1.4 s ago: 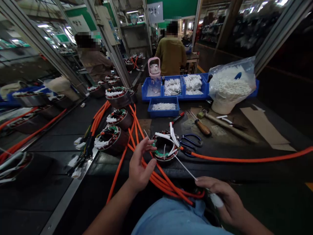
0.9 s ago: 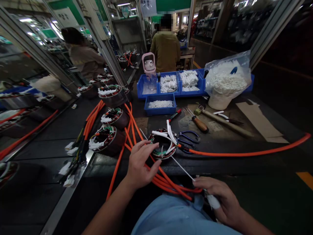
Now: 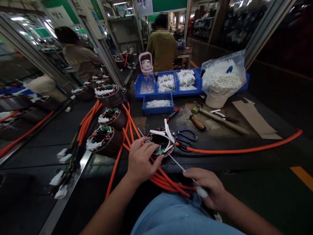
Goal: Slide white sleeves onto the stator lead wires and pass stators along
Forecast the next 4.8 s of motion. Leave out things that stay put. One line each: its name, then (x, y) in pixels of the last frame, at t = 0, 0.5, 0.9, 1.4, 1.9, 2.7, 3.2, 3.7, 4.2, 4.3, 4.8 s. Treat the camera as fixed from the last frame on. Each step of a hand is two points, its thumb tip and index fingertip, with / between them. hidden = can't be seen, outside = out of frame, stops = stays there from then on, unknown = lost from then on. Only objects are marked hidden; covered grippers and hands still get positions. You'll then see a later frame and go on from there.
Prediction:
orange stator cable: (247, 151) (247, 151) (247, 151) (247, 151) (247, 151) (247, 151) (220, 152) (222, 119) (200, 125) (201, 123) (189, 113)
white cable tie: (177, 163) (166, 151) (165, 154) (162, 167) (169, 157) (170, 155) (170, 149) (174, 124) (150, 122) (149, 123) (147, 124)
left hand: (162, 155)/(160, 147) (164, 148)/(171, 147) (168, 151)/(171, 149) (172, 160)/(176, 158) (168, 158)/(166, 153) (169, 159)/(163, 157) (152, 162)/(158, 147) (185, 160)/(168, 150) (170, 152)/(167, 135) (171, 152)/(168, 132) (155, 155)/(158, 145)
right hand: (196, 188)/(192, 186) (172, 158)/(174, 155) (172, 158)/(176, 156) (174, 164)/(176, 163) (167, 148)/(168, 154) (165, 147)/(168, 150) (213, 152)/(203, 146) (218, 122)/(217, 121) (176, 120)/(173, 120) (177, 123)/(173, 119) (176, 154)/(166, 145)

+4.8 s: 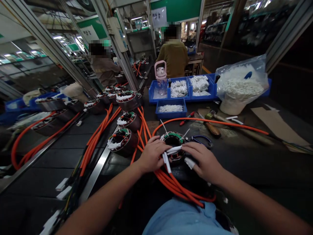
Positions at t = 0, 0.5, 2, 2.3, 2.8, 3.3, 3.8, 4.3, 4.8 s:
left hand: (171, 159)/(173, 149) (173, 164)/(174, 149) (173, 157)/(174, 145) (175, 155)/(172, 144) (171, 159)/(173, 144) (175, 162)/(176, 145) (180, 163)/(175, 146) (175, 169)/(177, 147) (175, 156)/(176, 151)
right hand: (191, 160)/(181, 150) (185, 154)/(180, 149) (181, 159)/(173, 149) (177, 152)/(172, 150) (183, 167)/(175, 161) (188, 149)/(180, 148) (179, 156)/(174, 156) (183, 148)/(175, 146) (186, 168)/(178, 162)

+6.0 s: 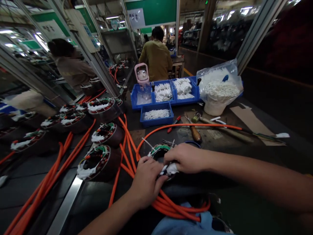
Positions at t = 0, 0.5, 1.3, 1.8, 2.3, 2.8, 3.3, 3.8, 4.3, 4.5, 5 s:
stator with white-sleeved leads: (162, 161) (164, 158) (162, 164) (166, 163) (164, 166) (163, 168) (163, 163) (164, 164) (165, 166) (167, 165) (168, 164)
white insulating sleeve: hidden hidden (185, 99) (182, 167) (167, 174) (166, 183) (169, 173) (168, 176) (173, 176) stops
left hand: (166, 176)/(166, 176) (166, 172)/(166, 165) (169, 179)/(167, 168) (175, 186)/(168, 169) (171, 184)/(166, 172) (169, 183)/(169, 170) (173, 179)/(168, 172) (171, 180)/(167, 169) (170, 178)/(173, 166) (170, 178)/(172, 164) (175, 178)/(176, 165)
right hand: (174, 167)/(166, 169) (187, 99)/(188, 96) (190, 102)/(188, 99) (190, 168)/(184, 167) (172, 185)/(165, 187) (177, 188)/(163, 183) (179, 169)/(169, 168) (178, 171)/(172, 167) (189, 171)/(179, 167) (195, 163)/(183, 158) (187, 173)/(180, 171)

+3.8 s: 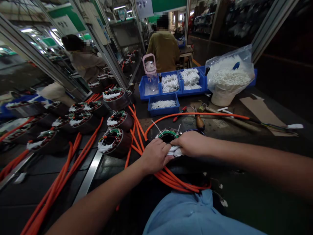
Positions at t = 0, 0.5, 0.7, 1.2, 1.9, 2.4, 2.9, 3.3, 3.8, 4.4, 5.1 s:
white insulating sleeve: (172, 153) (176, 153) (176, 153) (175, 154) (174, 154) (178, 151) (179, 151) (179, 148) stops
white cable tie: hidden hidden hidden hidden hidden hidden hidden hidden hidden (244, 77) (193, 170)
left hand: (174, 156)/(170, 149) (173, 155)/(176, 146) (173, 154)/(175, 145) (177, 155)/(179, 145) (178, 158)/(177, 142) (176, 154)/(177, 141) stops
right hand: (180, 150)/(175, 147) (190, 150)/(181, 146) (196, 145)/(185, 141) (188, 151)/(182, 149) (186, 150)/(178, 149) (187, 156)/(180, 150) (182, 148)/(179, 150) (214, 100)/(213, 96) unknown

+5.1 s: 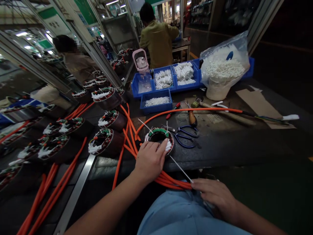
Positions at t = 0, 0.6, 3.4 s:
left hand: (165, 151)/(168, 140) (165, 151)/(168, 140) (173, 161)/(165, 153)
right hand: (207, 203)/(200, 197) (201, 197)/(193, 195) unknown

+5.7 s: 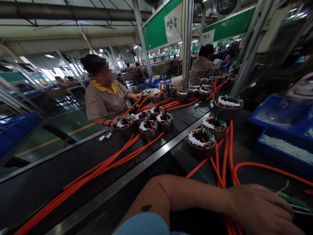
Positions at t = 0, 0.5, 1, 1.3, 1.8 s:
stator with white-sleeved leads: (292, 212) (295, 213) (298, 230) (301, 230) (299, 228)
left hand: outside outside outside outside/(298, 234) outside/(297, 234)

